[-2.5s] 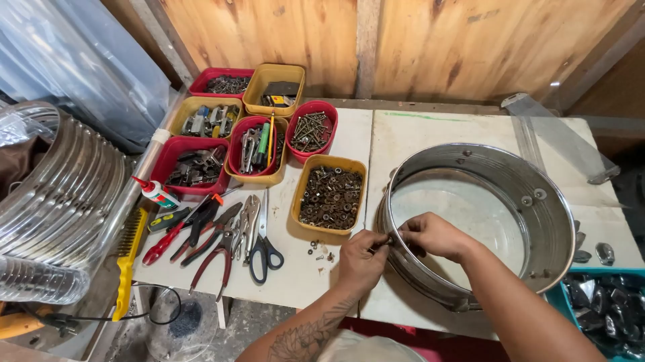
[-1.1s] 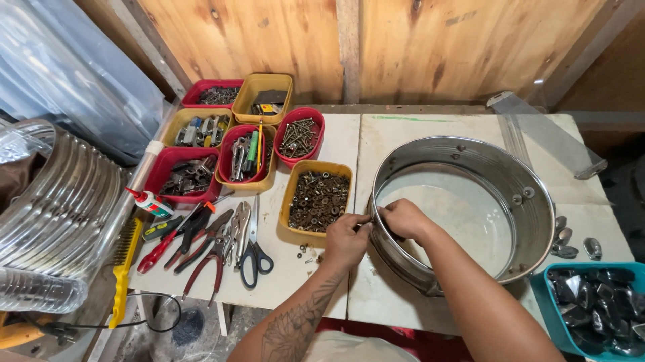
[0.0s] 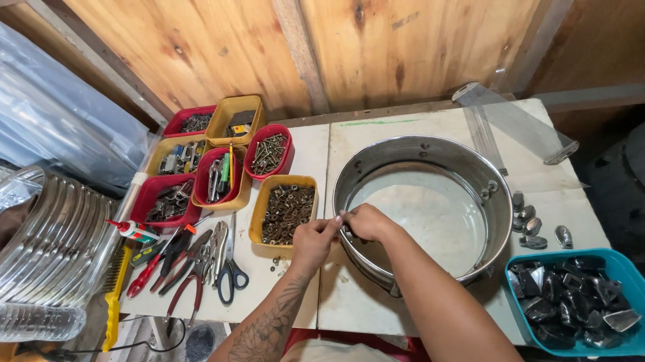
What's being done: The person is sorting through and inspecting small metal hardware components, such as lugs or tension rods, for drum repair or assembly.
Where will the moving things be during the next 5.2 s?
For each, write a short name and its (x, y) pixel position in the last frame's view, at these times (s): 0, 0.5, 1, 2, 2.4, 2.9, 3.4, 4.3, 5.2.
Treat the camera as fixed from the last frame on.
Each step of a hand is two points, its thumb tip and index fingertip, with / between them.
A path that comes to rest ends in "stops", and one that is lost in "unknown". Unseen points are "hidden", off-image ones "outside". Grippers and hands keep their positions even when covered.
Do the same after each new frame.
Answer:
chrome drum lug: hidden hidden hidden hidden hidden (334, 233) (359, 230) hidden hidden
left hand: (342, 218)/(340, 226) (344, 220)/(341, 227) (343, 218)/(340, 227) (342, 219)/(340, 227) (342, 218)/(340, 227) (341, 218)/(341, 226) (341, 217)/(340, 228) (343, 219)/(341, 227) (340, 231)/(337, 222)

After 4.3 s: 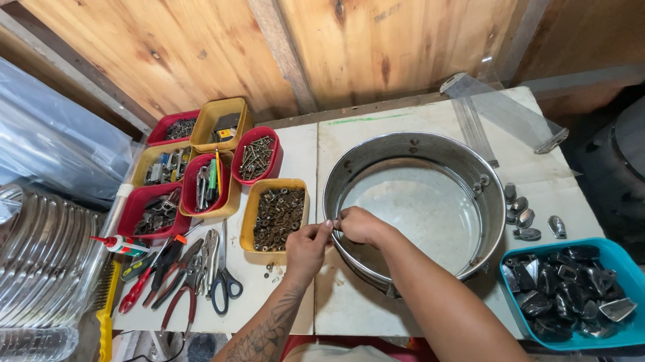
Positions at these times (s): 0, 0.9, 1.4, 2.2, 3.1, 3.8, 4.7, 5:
left hand: (333, 222)/(332, 230) (331, 234)/(329, 225) (334, 232)/(333, 222) (328, 235)/(327, 226) (329, 237)/(328, 228) (325, 246)/(327, 238) (319, 245)/(320, 231) (325, 242)/(325, 232)
right hand: (335, 227)/(341, 233) (338, 222)/(344, 232) (344, 223)/(346, 234) (341, 219)/(340, 223) (334, 219)/(336, 228) (345, 222)/(346, 232) (339, 223)/(339, 235) (348, 223)/(347, 227)

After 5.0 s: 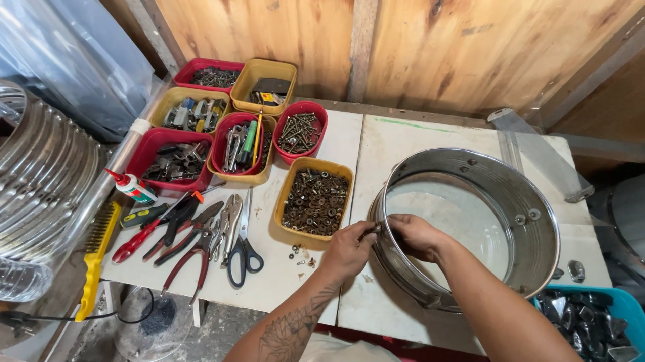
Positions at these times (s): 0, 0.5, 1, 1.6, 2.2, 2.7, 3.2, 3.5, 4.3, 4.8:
left hand: (374, 238)/(375, 227) (374, 240)/(376, 232) (379, 239)/(379, 240) (377, 239)/(377, 236) (376, 239)/(376, 235) (377, 240)/(376, 235) (376, 240)/(376, 236) (375, 240)/(376, 236) (372, 238)/(373, 234) (368, 243)/(371, 239)

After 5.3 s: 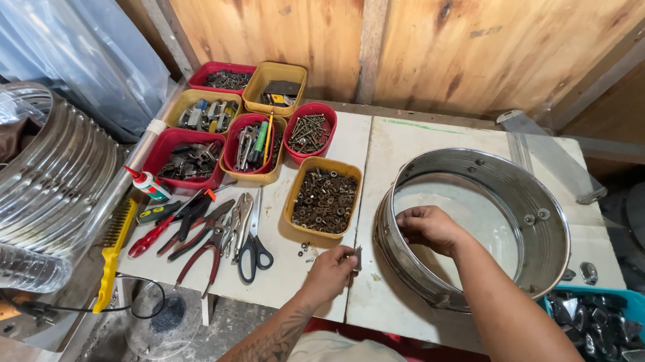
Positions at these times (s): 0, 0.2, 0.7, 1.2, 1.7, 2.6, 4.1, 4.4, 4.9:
chrome drum lug: (358, 258) (356, 269) (350, 267) (345, 274) (337, 276) stops
left hand: (354, 257)/(358, 257) (350, 268)/(357, 268) (343, 266)/(352, 261) (337, 277)/(336, 277) (336, 259)/(329, 259) (294, 188)/(297, 181) (299, 188)/(297, 176) stops
right hand: (399, 223)/(398, 224) (400, 219)/(399, 219) (402, 218)/(401, 220) (404, 215)/(403, 215) (410, 209)/(408, 210) stops

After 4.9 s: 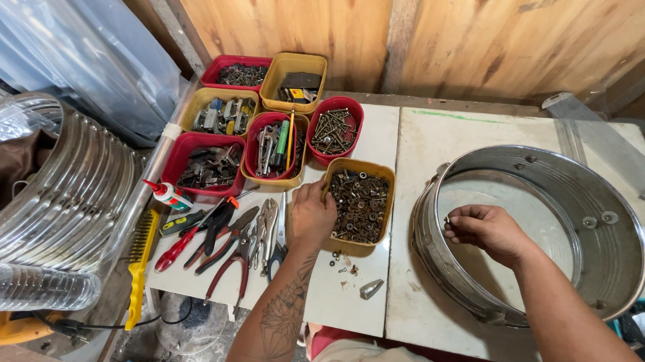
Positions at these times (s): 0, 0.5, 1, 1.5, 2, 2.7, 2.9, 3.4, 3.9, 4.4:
left hand: (329, 195)/(325, 182) (330, 195)/(325, 182) (378, 233)/(365, 235) (370, 228)/(369, 222) (361, 214)/(358, 197) (348, 197)/(345, 189) stops

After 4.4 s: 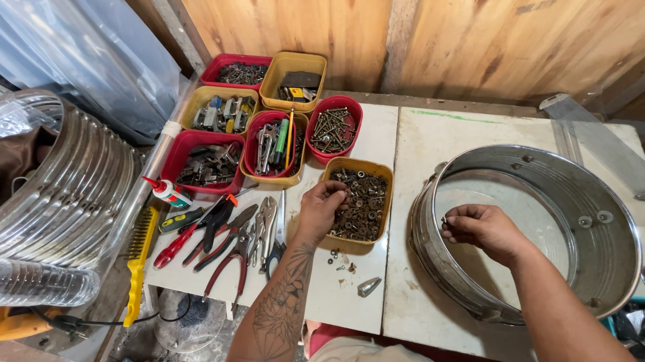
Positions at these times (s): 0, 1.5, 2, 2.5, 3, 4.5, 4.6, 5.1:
small screw with washer: (443, 219) (444, 220) (443, 220) (446, 217) (446, 216) (453, 205) (445, 204) (402, 211)
left hand: (342, 194)/(343, 188) (343, 193)/(344, 187) (343, 194)/(344, 188) (343, 194)/(344, 187) (343, 194)/(344, 188) (359, 209)/(356, 191) (359, 204)/(356, 182) (393, 216)/(392, 204)
right hand: (449, 221)/(448, 220) (449, 221)/(448, 220) (449, 221)/(448, 220) (451, 219)/(450, 217) (452, 218)/(450, 216) (461, 208)/(457, 204) (455, 206)/(450, 201) (408, 216)/(406, 205)

